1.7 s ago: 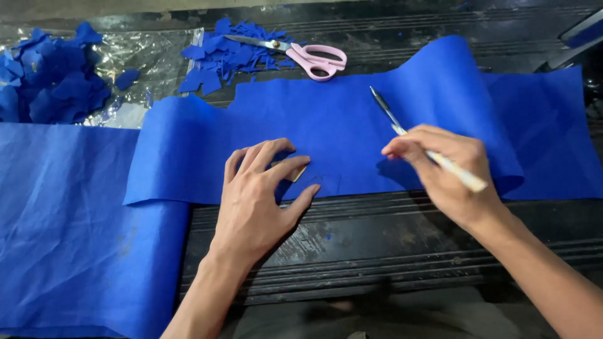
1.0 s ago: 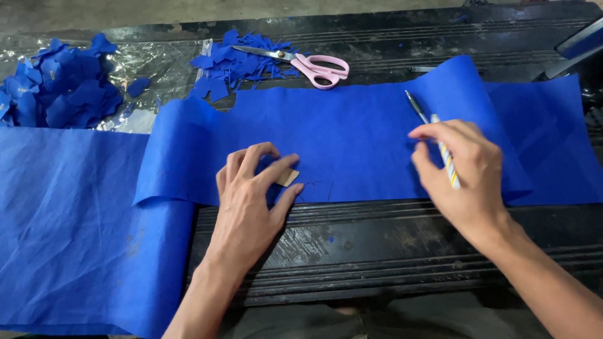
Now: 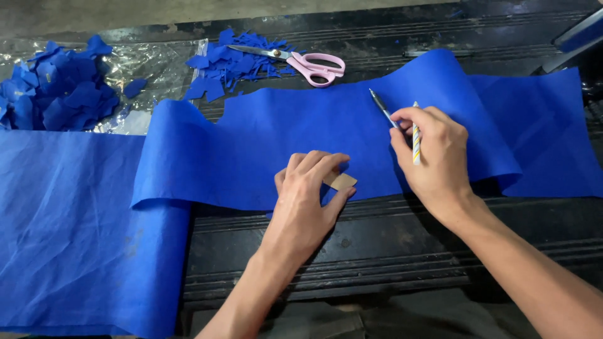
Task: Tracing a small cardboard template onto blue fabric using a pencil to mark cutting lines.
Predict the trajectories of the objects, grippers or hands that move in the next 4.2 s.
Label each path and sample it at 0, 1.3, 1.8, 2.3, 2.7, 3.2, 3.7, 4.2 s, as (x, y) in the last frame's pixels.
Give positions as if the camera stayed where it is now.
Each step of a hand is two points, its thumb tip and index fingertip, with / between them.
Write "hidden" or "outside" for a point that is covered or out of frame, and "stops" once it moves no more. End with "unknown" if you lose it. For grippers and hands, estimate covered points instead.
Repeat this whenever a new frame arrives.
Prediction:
yellow and white striped pen: (416, 135) (401, 180) (410, 178) (396, 192) (393, 182) (390, 188) (385, 195) (385, 194)
small cardboard template: (341, 182) (350, 175) (361, 172) (356, 181) (352, 174) (350, 179) (345, 185) (345, 186)
black and clear ballpoint pen: (387, 113) (386, 88) stops
left hand: (353, 190)/(351, 163) (361, 189)/(362, 147) (345, 190)/(338, 152) (325, 200)/(326, 179) (323, 196)/(322, 176) stops
right hand: (394, 128)/(391, 119) (359, 170)/(357, 149) (370, 162)/(366, 150) (354, 193)/(352, 169) (355, 184)/(353, 159) (347, 189)/(348, 163) (345, 198)/(344, 171) (346, 198)/(344, 171)

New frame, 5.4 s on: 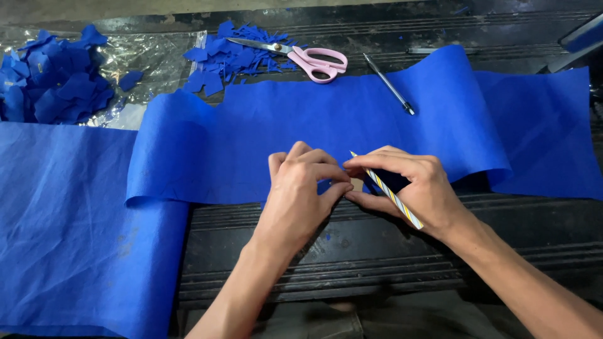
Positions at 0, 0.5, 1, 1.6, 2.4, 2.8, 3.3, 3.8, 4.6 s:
yellow and white striped pen: (388, 192) (430, 164) (421, 170) (419, 171) (430, 173) (426, 175) (423, 185) (427, 180) (418, 168)
left hand: (351, 184)/(354, 186) (352, 184)/(341, 196) (354, 190)/(345, 196) (356, 192)/(348, 195) (353, 189)/(359, 185) (355, 187)/(358, 182) (352, 187)/(351, 186) (354, 185)/(353, 184) (354, 186)/(357, 183)
right hand: (348, 194)/(346, 165) (391, 150)/(372, 141) (370, 183)/(367, 159) (369, 184)/(366, 157) (386, 165)/(375, 154) (381, 181)/(380, 176) (380, 177)/(378, 172) (383, 179)/(383, 178) (375, 182)/(376, 179)

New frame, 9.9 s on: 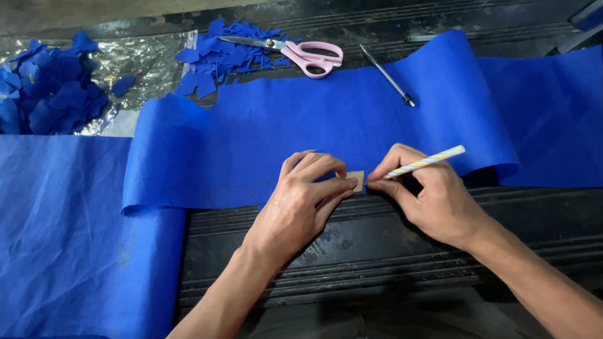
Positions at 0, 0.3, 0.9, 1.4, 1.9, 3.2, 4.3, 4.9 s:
yellow and white striped pen: (416, 165) (417, 163) (421, 167) (424, 187) (419, 202) (416, 195) (420, 213) (423, 197)
right hand: (372, 181)/(372, 181) (373, 177)/(372, 178) (373, 178)/(373, 174) (371, 179)/(379, 177) (369, 186)/(380, 197) (371, 178)/(382, 187) (368, 199)/(388, 208) (372, 176)/(387, 184)

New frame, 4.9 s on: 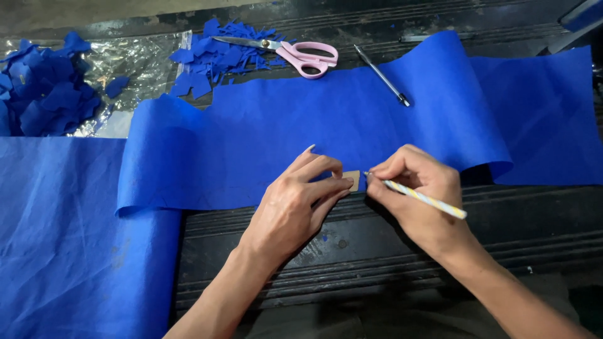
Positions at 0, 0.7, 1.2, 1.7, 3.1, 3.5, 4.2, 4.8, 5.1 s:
yellow and white striped pen: (417, 196) (395, 167) (426, 119) (397, 147) (390, 164) (393, 168) (391, 169) (389, 162) (392, 163)
small cardboard template: (351, 179) (349, 182) (346, 183) (347, 183) (339, 184) stops
left hand: (346, 189)/(352, 187) (349, 192)/(351, 189) (347, 193)/(343, 194) (345, 190)/(341, 194) (334, 209)/(347, 188) (335, 206)/(349, 193) (336, 206)/(349, 191) stops
right hand: (367, 176)/(382, 183) (363, 165)/(352, 158) (400, 100)/(366, 119) (350, 167)/(348, 161) (345, 173)/(350, 172) (346, 175)/(355, 176) stops

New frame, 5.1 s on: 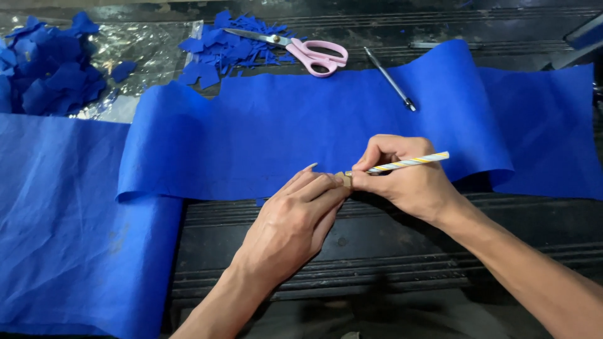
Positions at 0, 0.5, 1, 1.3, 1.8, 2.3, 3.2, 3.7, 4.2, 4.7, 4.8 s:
yellow and white striped pen: (398, 165) (396, 160) (394, 158) (396, 160) (394, 157) (365, 126) (366, 125) (370, 129) (368, 125) (365, 128) (374, 120)
right hand: (349, 177)/(365, 175) (350, 171)/(362, 171) (349, 171)/(361, 170) (349, 174)/(363, 173) (350, 170)/(363, 170) (339, 167)/(345, 163) (343, 158)/(350, 162) (344, 161)/(351, 166) (343, 158)/(350, 163) (342, 160)/(349, 166) (345, 153)/(350, 153)

